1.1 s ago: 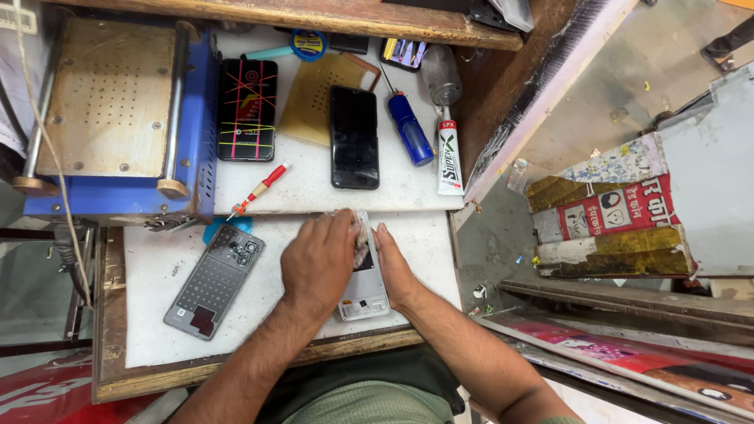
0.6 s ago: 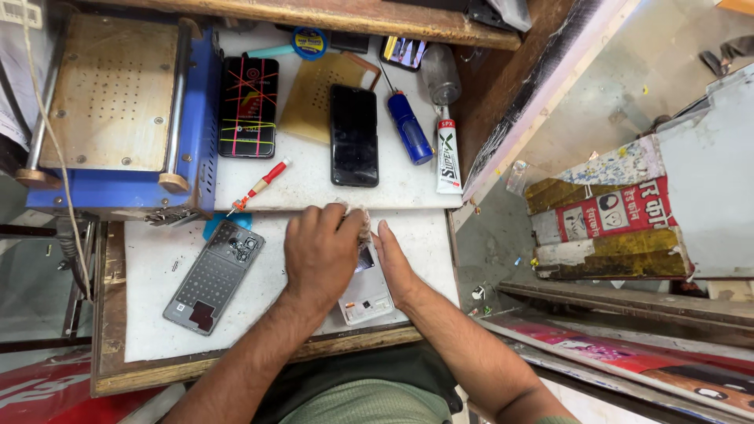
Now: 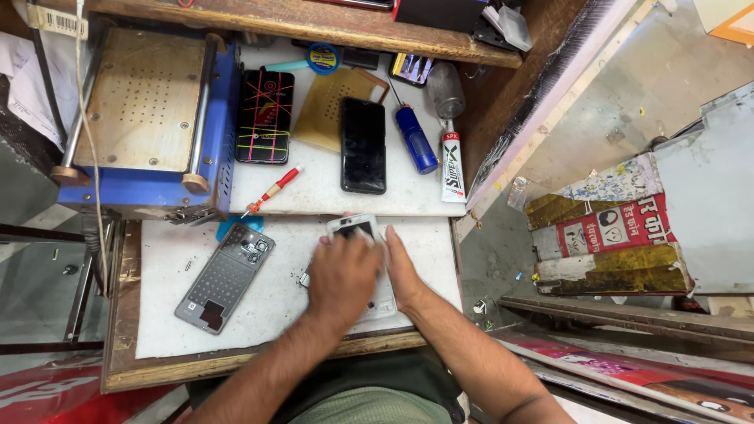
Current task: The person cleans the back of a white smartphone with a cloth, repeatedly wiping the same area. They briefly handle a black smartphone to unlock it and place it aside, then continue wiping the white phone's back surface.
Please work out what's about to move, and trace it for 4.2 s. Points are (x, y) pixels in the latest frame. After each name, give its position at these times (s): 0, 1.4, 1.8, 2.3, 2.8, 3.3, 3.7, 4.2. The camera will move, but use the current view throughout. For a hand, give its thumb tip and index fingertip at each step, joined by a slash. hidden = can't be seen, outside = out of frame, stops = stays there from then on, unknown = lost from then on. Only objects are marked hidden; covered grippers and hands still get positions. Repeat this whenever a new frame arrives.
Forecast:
small wiping cloth: hidden (296, 264) (315, 244) (338, 218) (332, 242) (338, 268) (341, 288) (346, 311)
left hand: (375, 261)/(378, 251) (300, 263)/(295, 238) (361, 248)/(378, 225) (340, 231)/(345, 210) (333, 254)/(338, 242) (332, 229)/(336, 222) (343, 319)/(344, 308) (352, 311)/(348, 304)
right hand: (388, 222)/(344, 221) (377, 204)/(330, 195) (372, 205)/(331, 207) (370, 210)/(333, 215) (366, 208)/(330, 199) (362, 211)/(328, 204) (376, 216)/(341, 200) (384, 213)/(349, 195)

